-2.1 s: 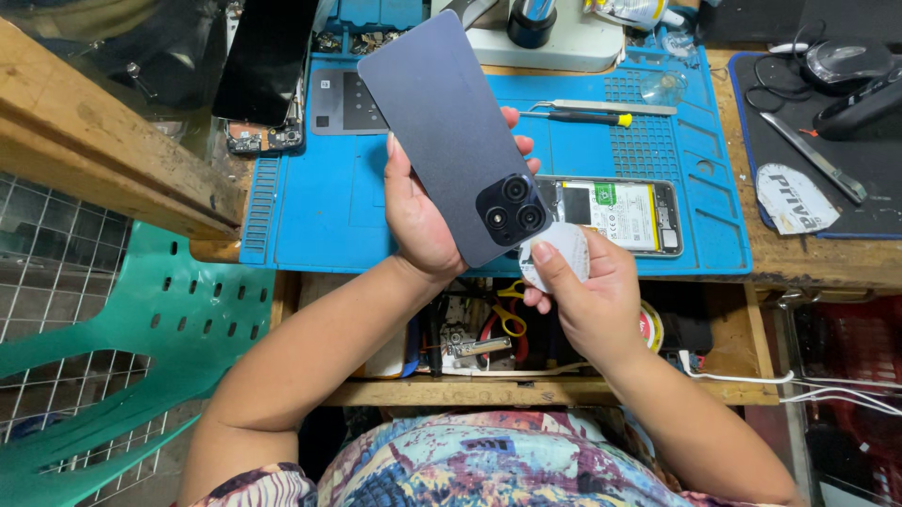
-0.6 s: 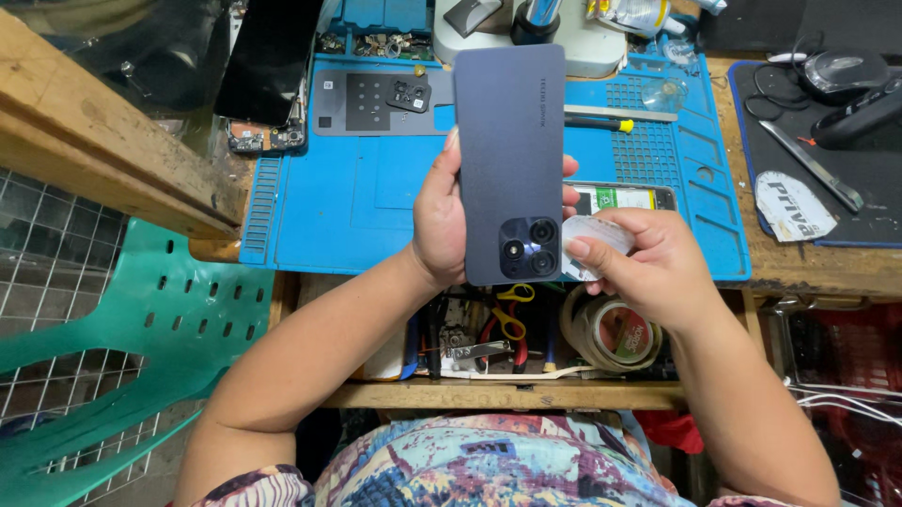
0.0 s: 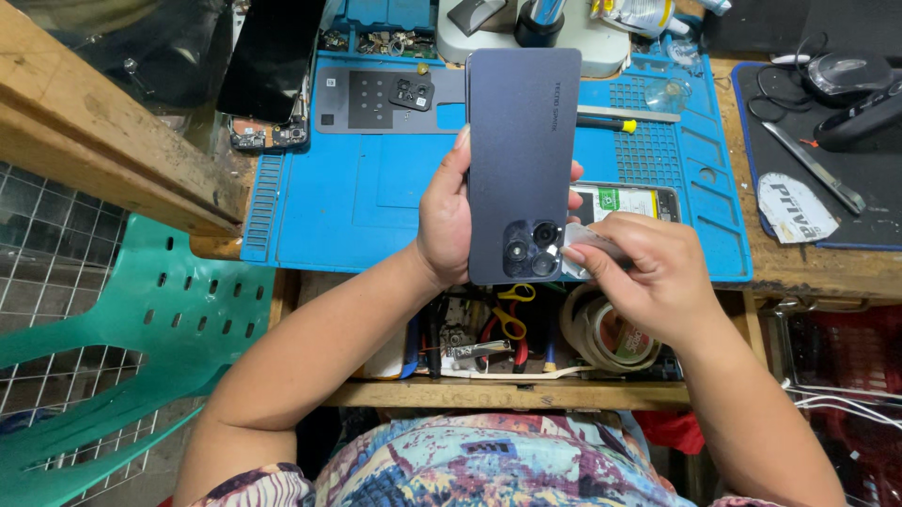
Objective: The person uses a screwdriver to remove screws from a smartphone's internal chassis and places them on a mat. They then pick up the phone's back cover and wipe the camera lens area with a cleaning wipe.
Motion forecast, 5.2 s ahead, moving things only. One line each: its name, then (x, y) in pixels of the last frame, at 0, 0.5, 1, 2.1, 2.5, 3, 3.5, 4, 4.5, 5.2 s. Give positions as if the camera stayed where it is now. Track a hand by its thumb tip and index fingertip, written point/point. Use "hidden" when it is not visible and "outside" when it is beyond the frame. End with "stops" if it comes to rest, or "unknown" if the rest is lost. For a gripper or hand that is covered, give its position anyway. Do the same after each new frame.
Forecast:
dark blue smartphone: (520, 165) (522, 165) (540, 172) (529, 171) (536, 174) (544, 178) (553, 181) (560, 177) (540, 186) (490, 159)
white plastic pry card: (589, 248) (595, 247) (613, 237) (605, 213) (599, 212) (597, 217) (601, 221) (619, 200) (699, 165) (600, 253)
left hand: (463, 130)/(555, 132) (462, 131)/(558, 136) (477, 134)/(567, 151) (470, 132)/(561, 135) (480, 134)/(567, 140) (490, 138)/(573, 153) (503, 141)/(571, 141) (510, 143)/(594, 151) (523, 191)/(572, 146) (519, 191)/(490, 103)
right hand: (575, 253)/(581, 248) (582, 250)/(580, 249) (607, 237)/(603, 233) (604, 215)/(600, 200) (599, 218)/(602, 202) (594, 226)/(604, 215) (586, 222)/(603, 191) (610, 200)/(608, 166) (686, 167)/(697, 140) (598, 258)/(615, 247)

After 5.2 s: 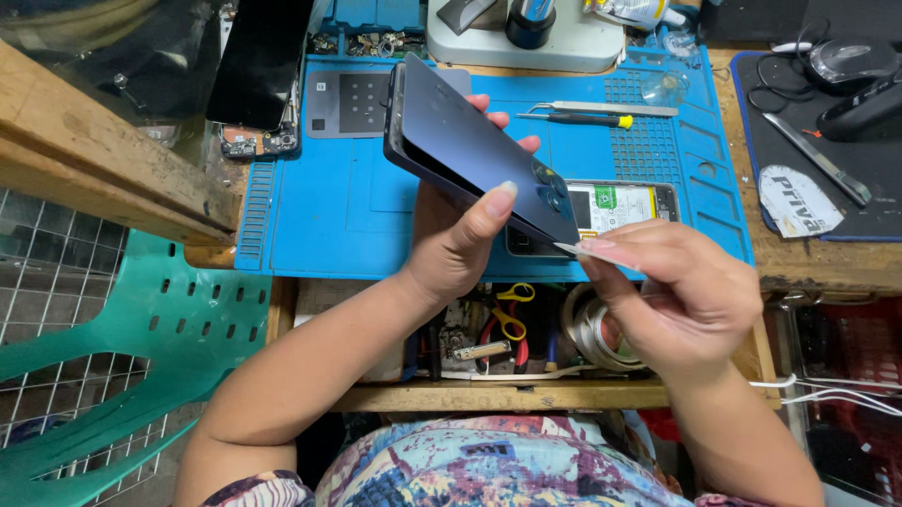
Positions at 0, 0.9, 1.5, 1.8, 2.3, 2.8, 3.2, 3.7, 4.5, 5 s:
dark blue smartphone: (479, 162) (463, 188) (468, 221) (504, 247) (558, 219) (567, 212) (551, 213) (544, 216) (559, 219) (562, 237)
white plastic pry card: (595, 255) (568, 270) (609, 246) (619, 226) (670, 209) (658, 195) (630, 170) (624, 166) (679, 166) (665, 194)
left hand: (508, 195)/(479, 104) (526, 234)/(458, 140) (544, 270)/(454, 160) (581, 279)/(472, 224) (546, 255)/(506, 110) (570, 280)/(510, 105) (572, 279)/(499, 112) (565, 273)/(511, 113) (566, 290)/(511, 117) (546, 299)/(542, 131)
right hand: (593, 261)/(610, 249) (574, 273)/(567, 257) (623, 304)/(628, 193) (583, 244)/(553, 197) (582, 235)/(604, 187) (575, 229)/(593, 200) (582, 230)/(582, 192) (578, 227)/(576, 185) (643, 179)/(647, 166) (631, 213)/(628, 180)

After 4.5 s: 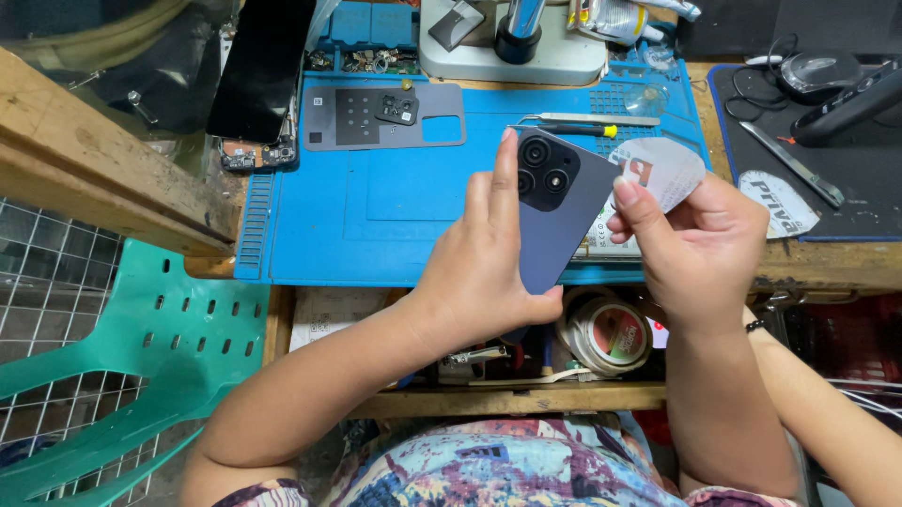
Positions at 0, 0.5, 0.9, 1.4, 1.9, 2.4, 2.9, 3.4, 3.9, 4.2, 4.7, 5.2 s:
dark blue smartphone: (547, 225) (551, 242) (550, 246) (555, 257) (555, 262) (552, 264) (556, 270) (557, 273) (552, 262) (551, 261) (548, 256) (544, 234)
white plastic pry card: (657, 173) (646, 200) (655, 198) (649, 202) (643, 203) (641, 199) (638, 199) (635, 194) (651, 187) (646, 190) (650, 192) (635, 172)
left hand: (556, 293)/(498, 130) (537, 302)/(528, 143) (537, 301)/(539, 144) (533, 313)/(559, 160) (529, 320)/(564, 170) (512, 315)/(572, 172) (509, 312)/(582, 187) (527, 325)/(576, 179) (539, 330)/(554, 161) (542, 332)/(547, 160) (541, 319)/(539, 150) (548, 296)/(520, 132)
right hand: (624, 186)/(627, 174) (615, 218)/(611, 187) (635, 201)/(638, 202) (629, 205)/(628, 197) (624, 202)/(624, 196) (626, 195)/(628, 202) (631, 202)/(632, 200) (634, 191)/(629, 188) (656, 179)/(635, 193) (646, 182)/(633, 187) (645, 187)/(637, 183) (643, 173)/(643, 143)

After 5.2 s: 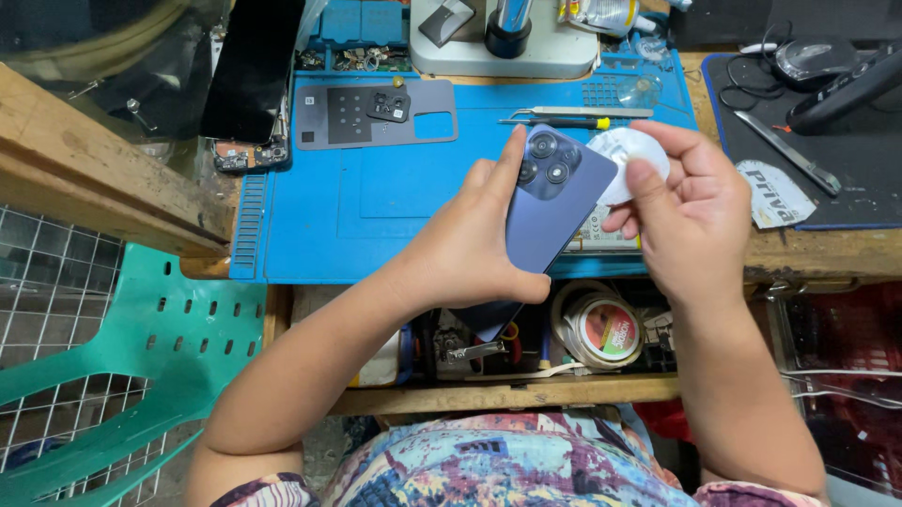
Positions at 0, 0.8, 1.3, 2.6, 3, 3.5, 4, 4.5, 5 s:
dark blue smartphone: (536, 228) (542, 224) (540, 240) (524, 221) (523, 220) (549, 231) (564, 222) (581, 229) (580, 229)
white plastic pry card: (626, 163) (625, 167) (630, 175) (596, 199) (615, 196) hidden hidden hidden hidden
left hand: (541, 290)/(509, 127) (550, 283)/(507, 124) (550, 294)/(522, 138) (549, 270)/(493, 125) (490, 153)/(550, 137) (502, 148)/(586, 180) (502, 131)/(588, 170) (516, 138)/(611, 197) (517, 139)/(613, 190)
right hand: (633, 164)/(633, 134) (623, 163)/(635, 152) (647, 160)/(644, 144) (585, 233)/(538, 208) (582, 222)/(563, 205) (580, 222)/(589, 198) (569, 225)/(563, 146) (594, 217)/(561, 156) (603, 226)/(568, 156)

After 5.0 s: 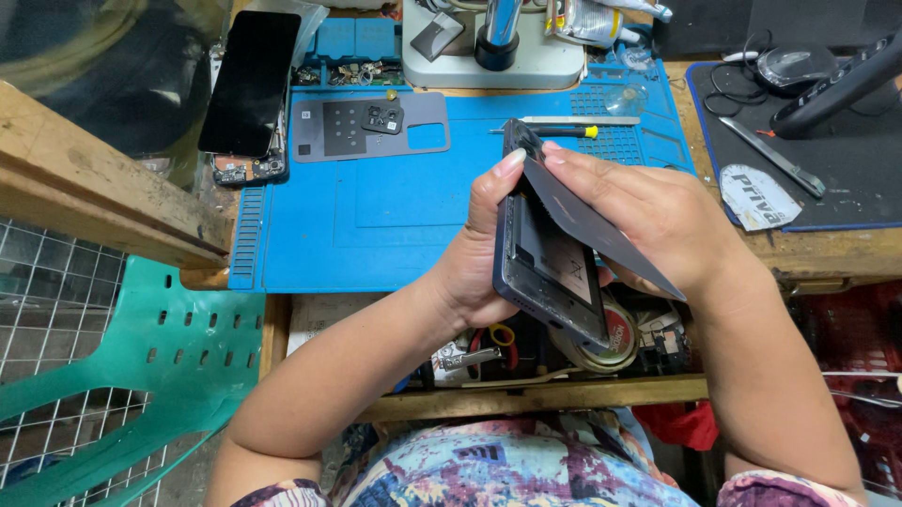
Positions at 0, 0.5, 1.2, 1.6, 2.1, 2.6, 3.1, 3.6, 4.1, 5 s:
dark blue smartphone: (567, 234) (573, 238) (574, 234) (558, 214) (553, 204) (536, 164) (518, 157) (527, 169) (532, 175) (533, 185)
white plastic pry card: hidden hidden hidden (727, 212) (699, 272) (636, 269) (728, 157) (528, 272) (535, 275) (510, 281)
left hand: (503, 148)/(597, 195) (519, 156)/(596, 183) (512, 153)/(570, 175) (474, 141)/(549, 133) (484, 146)/(548, 136) (531, 171)/(440, 81) (513, 157)/(423, 72) (578, 220)/(414, 105) (583, 224)/(433, 126) (551, 214)/(440, 155)
right hand: (589, 230)/(553, 163) (603, 234)/(562, 169) (604, 248)/(589, 164) (729, 231)/(769, 205) (725, 280)/(771, 287) (694, 297)/(714, 308) (758, 212)/(788, 202) (530, 291)/(524, 282) (537, 280)/(529, 269) (516, 272)/(504, 264)

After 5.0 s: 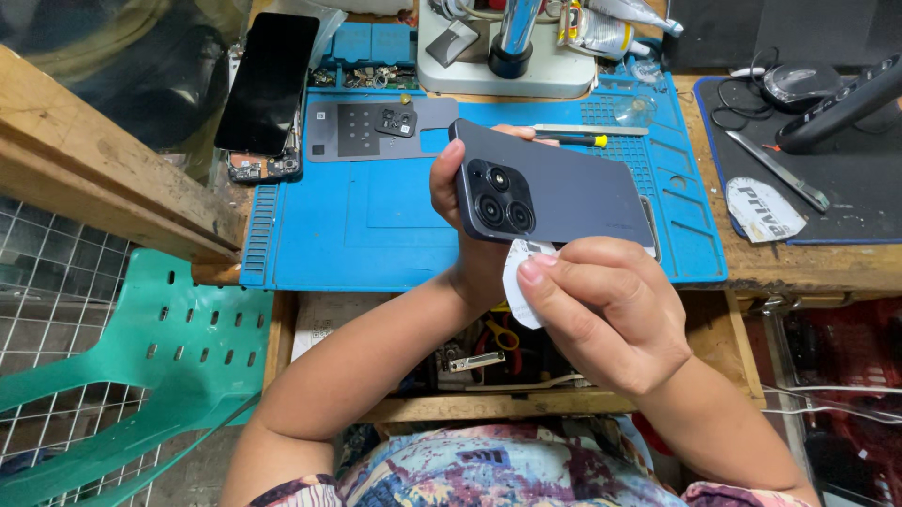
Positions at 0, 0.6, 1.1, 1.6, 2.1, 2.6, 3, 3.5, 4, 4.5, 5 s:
dark blue smartphone: (550, 190) (550, 202) (547, 202) (569, 213) (597, 233) (570, 197) (563, 193) (590, 248) (579, 226) stops
white plastic pry card: (527, 282) (519, 299) (529, 294) (592, 154) (623, 138) (677, 214) (657, 119) (639, 191) (635, 195) (634, 196) (627, 209)
left hand: (564, 219)/(461, 158) (474, 192)/(507, 160) (566, 235)/(485, 188) (607, 252)/(519, 116) (630, 284)/(564, 118) (596, 225)/(498, 97) (586, 217)/(488, 90) (590, 291)/(546, 108) (608, 253)/(531, 100) (608, 255)/(527, 103) (610, 256)/(540, 100)
right hand: (532, 274)/(523, 265) (527, 282)/(517, 273) (521, 275)/(518, 254) (569, 176)/(570, 144) (629, 140)/(633, 108) (667, 209)/(721, 206) (667, 139)/(654, 114) (612, 216)/(571, 196) (604, 210)/(579, 167) (585, 218)/(572, 158) (589, 220)/(582, 167)

